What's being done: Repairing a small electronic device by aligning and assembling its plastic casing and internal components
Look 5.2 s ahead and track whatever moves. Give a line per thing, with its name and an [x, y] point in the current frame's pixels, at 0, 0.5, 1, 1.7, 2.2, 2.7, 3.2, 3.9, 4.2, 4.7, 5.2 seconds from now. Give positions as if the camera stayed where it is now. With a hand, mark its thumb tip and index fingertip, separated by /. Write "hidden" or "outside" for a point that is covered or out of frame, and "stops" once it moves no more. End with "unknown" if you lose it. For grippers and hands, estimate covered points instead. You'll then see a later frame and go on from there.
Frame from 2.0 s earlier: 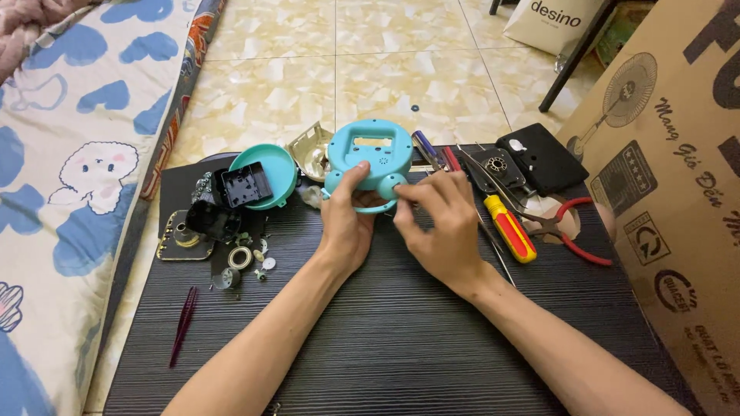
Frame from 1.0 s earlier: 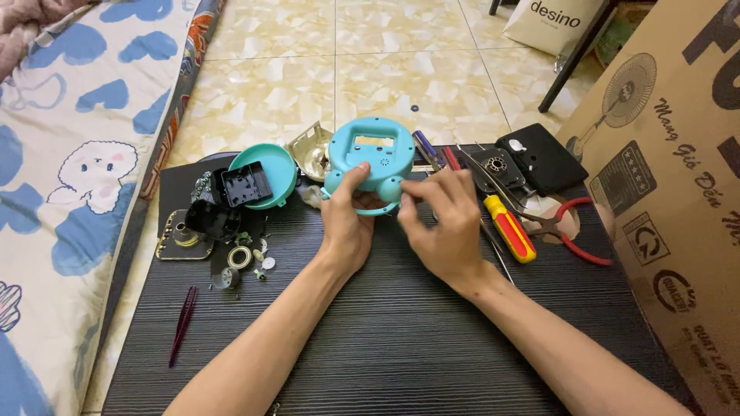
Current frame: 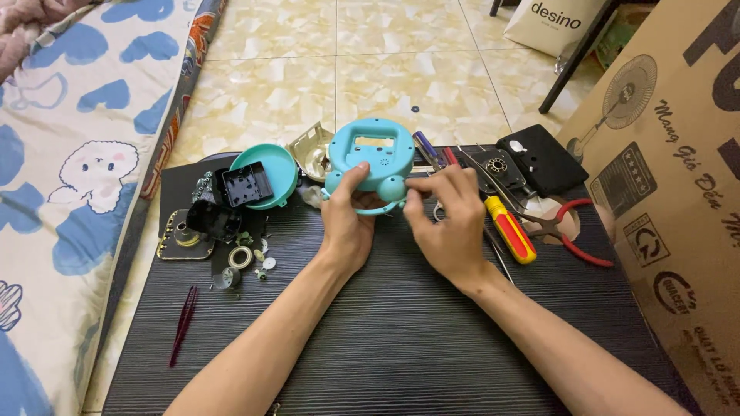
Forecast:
right hand: [413, 190]/[408, 187] [402, 195]/[399, 193] [404, 199]/[399, 197] [411, 193]/[409, 193] [397, 203]/[393, 198] [396, 201]/[391, 195] [404, 194]/[399, 188] [406, 193]/[402, 187] [404, 194]/[399, 189] [398, 201]/[391, 195] [396, 203]/[389, 197]

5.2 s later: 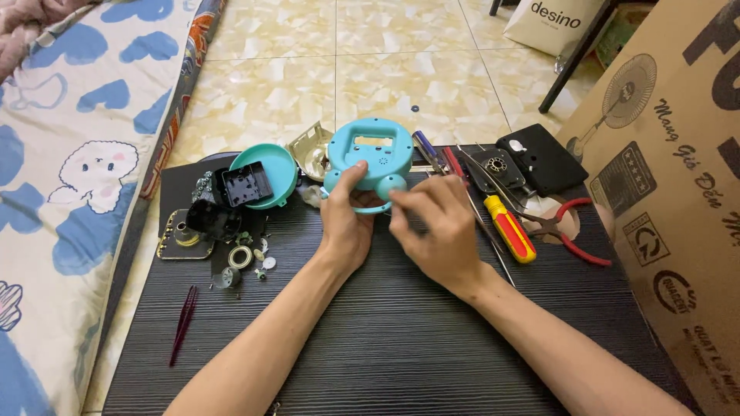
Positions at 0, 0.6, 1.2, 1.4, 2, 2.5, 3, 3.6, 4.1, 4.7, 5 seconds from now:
right hand: [396, 202]/[389, 197] [393, 207]/[388, 203] [399, 206]/[394, 204] [408, 198]/[404, 198] [410, 193]/[405, 191] [414, 180]/[409, 177] [407, 189]/[402, 184] [412, 187]/[408, 185] [407, 192]/[400, 187] [399, 202]/[393, 195] [398, 204]/[392, 198]

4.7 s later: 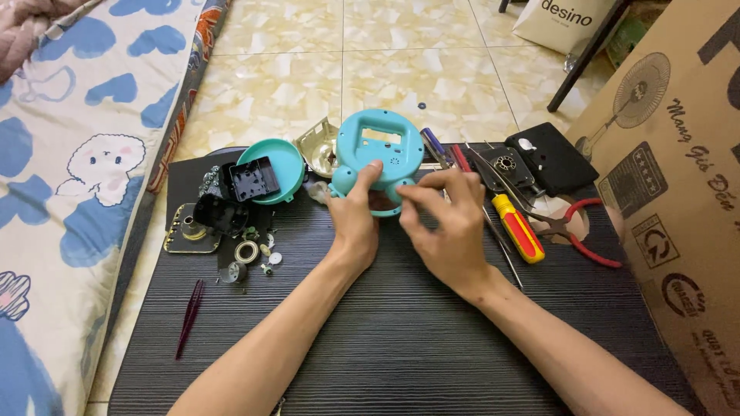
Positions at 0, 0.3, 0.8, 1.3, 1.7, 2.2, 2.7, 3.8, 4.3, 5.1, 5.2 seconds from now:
left hand: [375, 158]/[357, 165] [377, 159]/[349, 167] [375, 161]/[347, 170] [372, 158]/[352, 169] [363, 154]/[338, 168] [361, 156]/[336, 169] [365, 156]/[340, 168] [383, 166]/[354, 174] [378, 165]/[352, 172] [379, 162]/[360, 172] [378, 164]/[358, 174]
right hand: [403, 200]/[397, 193] [402, 202]/[396, 196] [409, 198]/[398, 189] [413, 193]/[402, 185] [402, 211]/[387, 204] [398, 210]/[384, 204] [400, 207]/[386, 205] [397, 201]/[394, 196] [405, 194]/[404, 190] [392, 208]/[394, 203] [400, 204]/[403, 201]

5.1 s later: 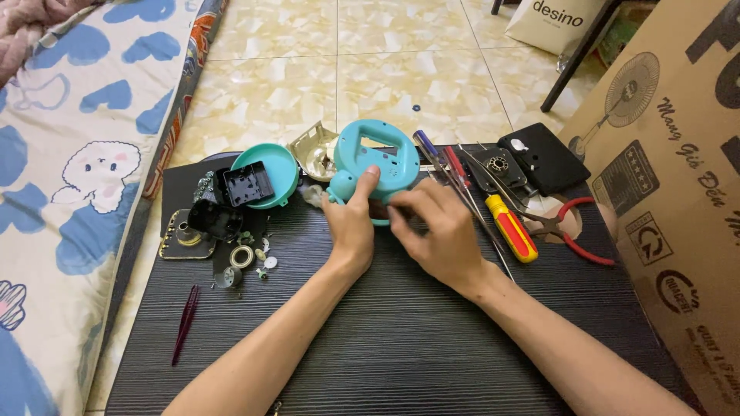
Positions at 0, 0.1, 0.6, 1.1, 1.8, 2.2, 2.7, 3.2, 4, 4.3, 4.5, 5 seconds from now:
right hand: [389, 209]/[391, 204] [397, 205]/[399, 202] [395, 201]/[399, 200] [401, 197]/[401, 199] [390, 208]/[395, 209] [401, 199]/[405, 202] [392, 206]/[395, 212] [396, 203]/[399, 207] stops

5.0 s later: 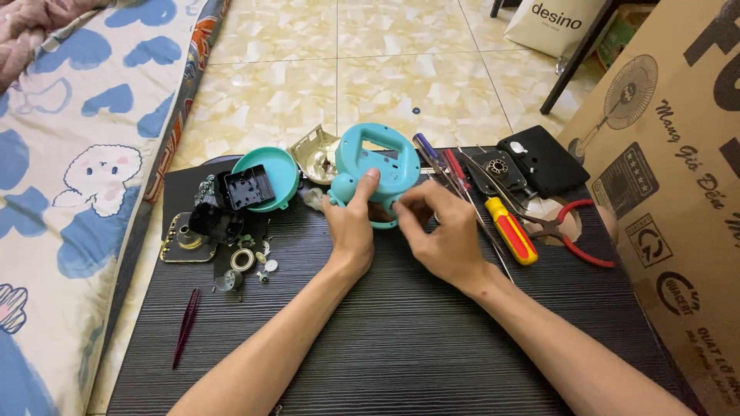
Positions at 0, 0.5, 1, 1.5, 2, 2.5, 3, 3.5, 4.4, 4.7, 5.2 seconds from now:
left hand: [375, 167]/[353, 178] [372, 167]/[350, 178] [368, 163]/[352, 177] [374, 165]/[348, 178] [375, 164]/[351, 177] [380, 165]/[352, 175] [371, 165]/[357, 179] [369, 166]/[349, 181] [369, 173]/[373, 180] [370, 170]/[349, 180] [371, 165]/[353, 179]

